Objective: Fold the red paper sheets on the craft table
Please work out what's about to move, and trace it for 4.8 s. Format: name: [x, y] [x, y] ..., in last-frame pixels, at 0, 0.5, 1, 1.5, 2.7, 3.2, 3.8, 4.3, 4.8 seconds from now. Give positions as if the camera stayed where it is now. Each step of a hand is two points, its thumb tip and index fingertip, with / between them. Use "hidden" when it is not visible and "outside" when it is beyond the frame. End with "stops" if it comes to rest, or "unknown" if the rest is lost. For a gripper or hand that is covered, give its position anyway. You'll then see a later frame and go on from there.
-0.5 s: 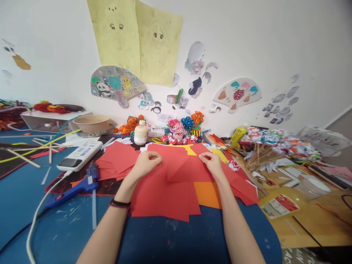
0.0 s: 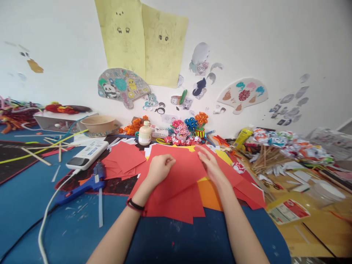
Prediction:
creased red paper sheet: [180, 173] [181, 167] [180, 166] [180, 165] [179, 151] [178, 149] [177, 159] [177, 165] [180, 158]
left hand: [175, 161]/[174, 164] [173, 155]/[171, 159] [171, 155]/[171, 159] [175, 157]/[174, 163] [162, 146]/[165, 146] [161, 144]/[162, 147] [156, 143]/[159, 148] [158, 143]/[159, 155] unknown
right hand: [199, 154]/[195, 148] [194, 165]/[184, 154] [189, 174]/[179, 156] [186, 171]/[179, 158] [192, 159]/[190, 159] [198, 152]/[207, 143] [199, 156]/[196, 155] [195, 158]/[197, 164] [200, 152]/[198, 155]

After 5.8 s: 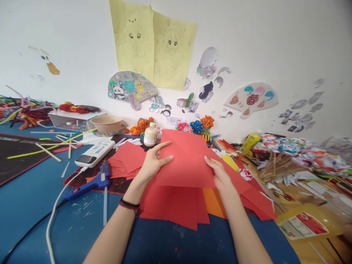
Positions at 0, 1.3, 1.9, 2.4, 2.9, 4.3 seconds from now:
creased red paper sheet: [184, 158] [189, 148] [177, 156] [170, 160] [172, 164] [193, 164]
left hand: [175, 156]/[172, 142] [176, 158]/[178, 144] [183, 164]/[185, 164] [187, 170]/[185, 173] stops
right hand: [204, 157]/[201, 159] [203, 159]/[203, 154] [195, 164]/[200, 155] [196, 165]/[189, 167] [205, 165]/[193, 162] [220, 161]/[215, 164]

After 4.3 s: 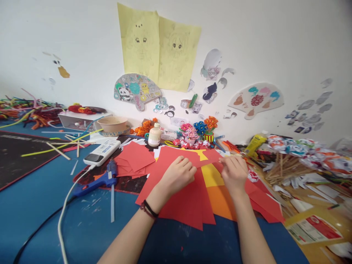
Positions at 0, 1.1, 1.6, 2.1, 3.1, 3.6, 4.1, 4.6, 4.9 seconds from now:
creased red paper sheet: [198, 164] [194, 164] [191, 162] [191, 167] [181, 161] [179, 158] [175, 146] [194, 157] [192, 156]
left hand: [192, 170]/[189, 174] [189, 161]/[192, 154] [181, 160]/[183, 162] [188, 165]/[188, 167] [168, 152]/[173, 154] [160, 147]/[164, 149] [164, 145]/[164, 146] [183, 158]/[183, 161] [188, 159]/[191, 168]
right hand: [225, 161]/[220, 164] [213, 163]/[209, 164] [205, 163]/[204, 160] [195, 169]/[194, 171] [199, 171]/[201, 178] [204, 168]/[205, 175] [198, 163]/[194, 162] [204, 162]/[198, 160] [202, 162]/[202, 168]

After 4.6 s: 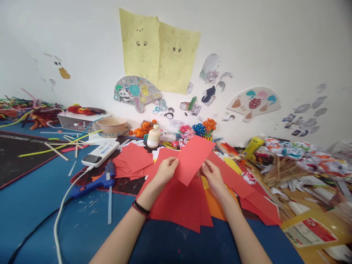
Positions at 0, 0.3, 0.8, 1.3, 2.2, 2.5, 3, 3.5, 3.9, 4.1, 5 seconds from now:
creased red paper sheet: [192, 159] [191, 158] [196, 168] [196, 169] [196, 171] [198, 174] [186, 199] [181, 207] [186, 207] [188, 207] [191, 212]
left hand: [181, 159]/[182, 163] [186, 161]/[190, 170] [201, 175]/[188, 155] [205, 183]/[189, 154] [176, 152]/[182, 156] [177, 155]/[172, 141] [186, 154]/[183, 159] [187, 168]/[185, 173] [193, 169]/[192, 174] stops
right hand: [202, 163]/[196, 162] [200, 164]/[200, 170] [197, 172]/[196, 176] [197, 173]/[198, 179] [215, 164]/[210, 162] [211, 166]/[210, 159] [207, 170]/[201, 167] [194, 170]/[192, 172] [197, 170]/[194, 176] stops

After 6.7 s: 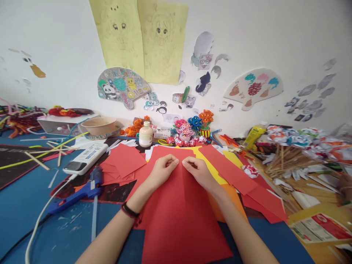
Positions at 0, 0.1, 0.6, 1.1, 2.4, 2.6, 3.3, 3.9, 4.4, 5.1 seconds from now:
creased red paper sheet: [184, 211] [183, 211] [181, 203] [182, 200] [180, 196] [181, 196] [182, 196] [172, 193] [175, 188] [172, 185]
left hand: [180, 160]/[177, 167] [178, 159]/[174, 166] [167, 164]/[160, 168] [161, 168]/[156, 175] [159, 168]/[156, 173] [159, 168]/[156, 174] [158, 170]/[154, 176] [157, 166]/[152, 172] [155, 171]/[149, 177] [155, 168]/[148, 176]
right hand: [184, 162]/[182, 168] [185, 162]/[184, 168] [186, 165]/[183, 164] [185, 165]/[181, 159] [185, 171]/[182, 160] [185, 171]/[182, 160] [185, 171]/[183, 160] [183, 174]/[180, 164] [182, 176]/[180, 164] [180, 177]/[177, 166]

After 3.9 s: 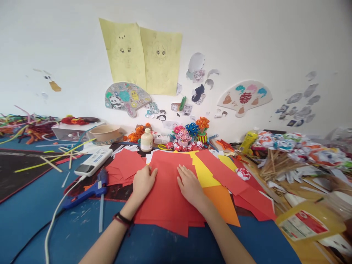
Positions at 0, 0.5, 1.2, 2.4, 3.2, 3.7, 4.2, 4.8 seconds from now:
creased red paper sheet: [169, 194] [172, 189] [170, 186] stops
left hand: [156, 169]/[152, 175] [155, 173]/[149, 179] [155, 171]/[149, 178] [152, 180]/[144, 190] [150, 189]/[142, 194] [152, 193]/[141, 198] [151, 195]/[138, 202] [149, 197]/[137, 204]
right hand: [180, 176]/[177, 167] [179, 178]/[177, 167] [177, 179]/[175, 168] [173, 186]/[174, 169] [174, 207]/[174, 174] unknown

